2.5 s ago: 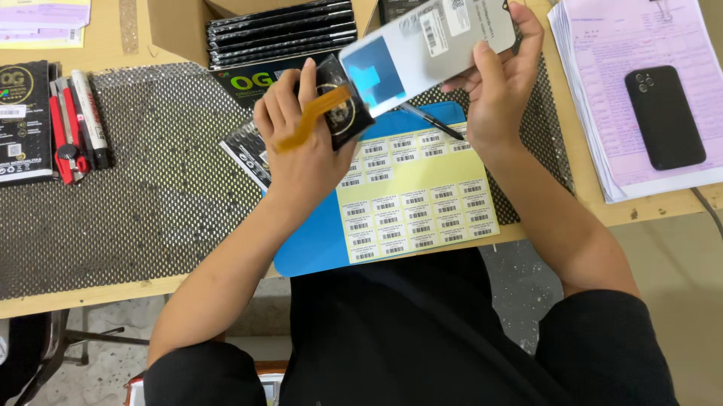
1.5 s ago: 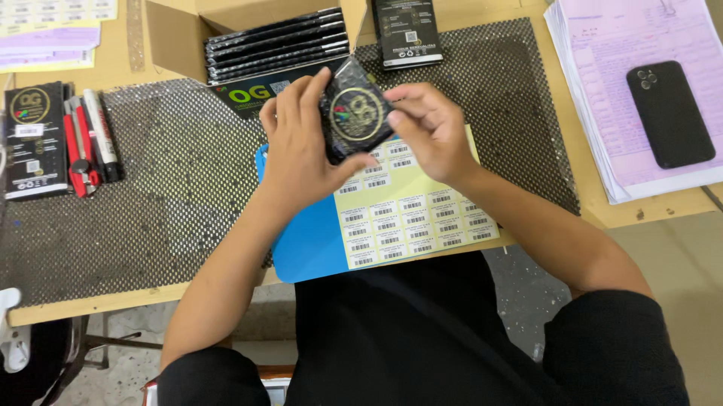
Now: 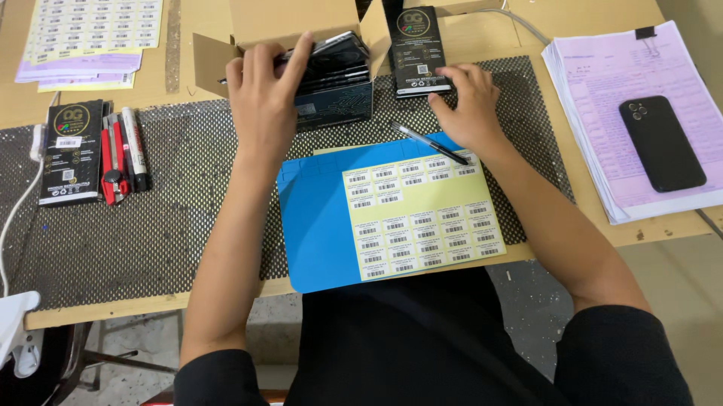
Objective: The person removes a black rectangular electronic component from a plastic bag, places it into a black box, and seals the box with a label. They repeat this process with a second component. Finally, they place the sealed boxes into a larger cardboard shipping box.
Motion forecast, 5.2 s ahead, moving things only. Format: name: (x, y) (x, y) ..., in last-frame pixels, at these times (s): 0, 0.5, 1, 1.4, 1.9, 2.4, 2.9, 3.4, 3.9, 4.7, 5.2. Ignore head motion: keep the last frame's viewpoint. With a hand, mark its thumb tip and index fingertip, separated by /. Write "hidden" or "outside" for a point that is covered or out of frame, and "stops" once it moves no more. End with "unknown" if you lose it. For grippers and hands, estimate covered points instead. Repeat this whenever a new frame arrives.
black OG pouch: (417, 50) (415, 48) (434, 57) (415, 48) (378, 129) (368, 144) (344, 148) (290, 166) stops
phone display with orange flex cable: hidden hidden hidden hidden hidden hidden (463, 87) (417, 120) (419, 120) (344, 100) (343, 103)
left hand: (272, 61)/(303, 35) (289, 80)/(320, 49) (329, 96)/(311, 66) (372, 160)/(329, 75) (384, 163)/(365, 107) (376, 175)/(391, 122) (365, 187)/(358, 123) (398, 173)/(391, 147) (397, 173)/(387, 140) (362, 147)/(348, 133) (354, 151)/(336, 118)
right hand: (433, 96)/(438, 73) (429, 93)/(430, 72) (459, 82)/(473, 53) (440, 105)/(451, 88) (424, 167)/(427, 125) (416, 145)/(398, 145) (532, 47)/(507, 57) (469, 78)/(474, 120) (477, 69)/(478, 74) (408, 169)/(405, 171) (507, 95)/(505, 94)

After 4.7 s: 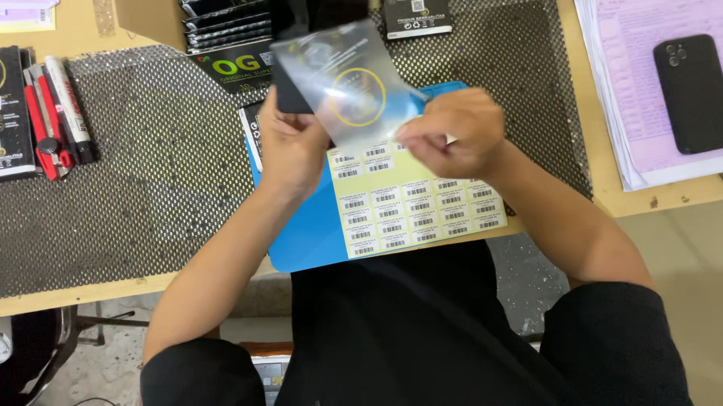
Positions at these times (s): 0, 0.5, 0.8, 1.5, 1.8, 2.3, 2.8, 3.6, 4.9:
phone display with orange flex cable: (316, 39) (314, 45) (323, 44) (339, 18) (337, 7) (323, 4) (373, 59) (400, 104) (376, 41)
left hand: (343, 103)/(325, 85) (331, 112)/(306, 65) (339, 112)/(299, 53) (340, 113)/(310, 63) (339, 112)/(313, 65) (334, 105)/(301, 52) (353, 114)/(355, 68) (317, 80)/(345, 69) (324, 95)/(318, 51)
right hand: (400, 131)/(397, 134) (534, 31)/(529, 31) (531, 43)/(528, 43) (461, 106)/(463, 102) (415, 135)/(422, 138) (406, 141)/(411, 143) (512, 5)/(506, 17) (489, 26)/(493, 40) (513, 40)/(513, 37)

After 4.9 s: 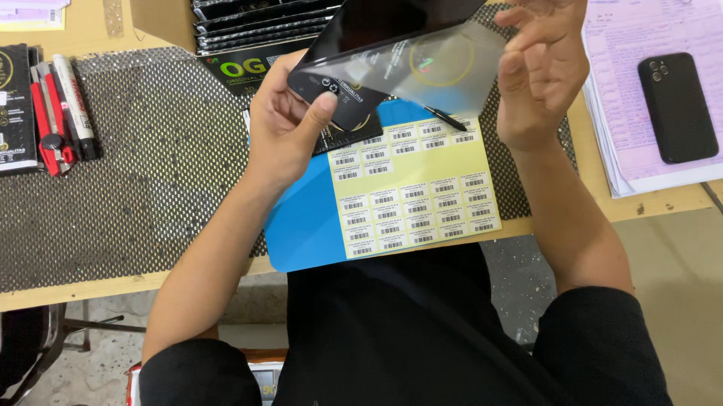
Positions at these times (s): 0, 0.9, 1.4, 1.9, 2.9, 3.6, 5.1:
phone display with orange flex cable: (382, 47) (388, 47) (389, 50) (376, 37) (384, 45) (400, 42) (389, 113)
left hand: (330, 97)/(325, 56) (341, 98)/(328, 53) (349, 100)/(334, 53) (329, 86)/(321, 49) (343, 98)/(333, 62) (355, 107)/(339, 77) (344, 103)/(370, 137)
right hand: (510, 50)/(510, 48) (513, 23)/(514, 26) (517, 15)/(515, 26) (475, 42)/(448, 57) (430, 59)/(425, 13) (432, 61)/(417, 35) (406, 118)/(400, 116)

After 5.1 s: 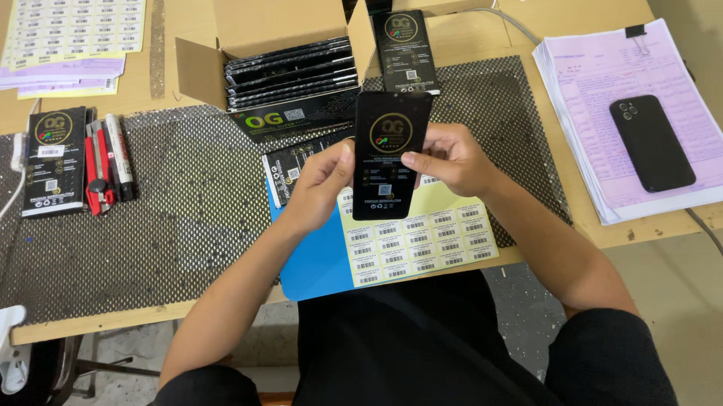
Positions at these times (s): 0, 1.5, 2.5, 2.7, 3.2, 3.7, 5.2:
phone display with orange flex cable: (387, 155) (381, 168) (383, 165) (379, 174) (374, 187) (374, 189) (384, 96)
left hand: (350, 148)/(372, 175) (358, 158)/(368, 174) (364, 152)/(368, 133) (369, 157)/(363, 131) (361, 156)/(354, 169) (365, 150)/(367, 164) (385, 185)/(379, 136)
right hand: (403, 158)/(398, 157) (401, 168)/(389, 163) (400, 164)/(390, 160) (395, 175)/(384, 167) (390, 188)/(380, 184) (388, 188)/(374, 184) (404, 159)/(395, 150)

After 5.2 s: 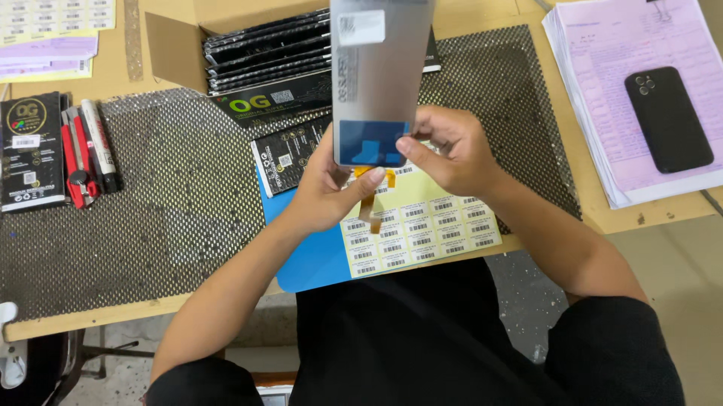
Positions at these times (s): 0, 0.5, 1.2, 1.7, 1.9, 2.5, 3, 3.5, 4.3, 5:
phone display with orange flex cable: (378, 73) (390, 65) (392, 65) (422, 46) (468, 21) (464, 35) (428, 74) (438, 71) (310, 100) (329, 100)
left hand: (382, 172)/(374, 118) (381, 167)/(392, 197) (386, 171)/(391, 175) (384, 163)/(394, 157) (389, 169)/(396, 152) (406, 204)/(414, 195) (399, 211)/(407, 201) (399, 230)/(401, 211) (313, 123)/(297, 88) (318, 124)/(325, 98)
right hand: (401, 144)/(392, 133) (413, 129)/(400, 119) (415, 131)/(401, 122) (429, 115)/(421, 111) (473, 79)/(463, 74) (487, 49)/(477, 62) (462, 77)/(472, 101) (471, 74)/(469, 88) (381, 175)/(370, 162) (376, 189)/(384, 184)

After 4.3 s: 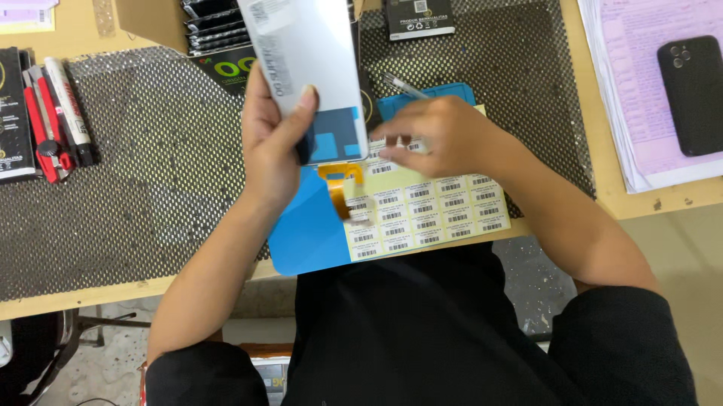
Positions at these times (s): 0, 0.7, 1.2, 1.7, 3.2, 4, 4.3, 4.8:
phone display with orange flex cable: (308, 68) (331, 68) (323, 65) (347, 74) (353, 125) (379, 145) (365, 152) (380, 169)
clear pen with black grip: (412, 90) (412, 90) (412, 90) (412, 90) (412, 90) (492, 87) (450, 112) (424, 134)
small white barcode label: hidden hidden hidden (449, 66) (355, 116) (378, 139) (359, 148) (364, 161)
left hand: (312, 95)/(293, 52) (318, 97)/(325, 65) (298, 90)/(320, 62) (343, 105)/(345, 90) (329, 94)/(351, 95) (374, 138)/(358, 118) (347, 132)/(296, 148) (366, 199)/(366, 127)
right hand: (385, 155)/(374, 140) (378, 169)/(387, 163) (404, 173)/(381, 165) (454, 55)/(443, 60) (416, 79)/(399, 86) (439, 106)/(437, 107) (388, 148)/(404, 135) (369, 146)/(391, 150)

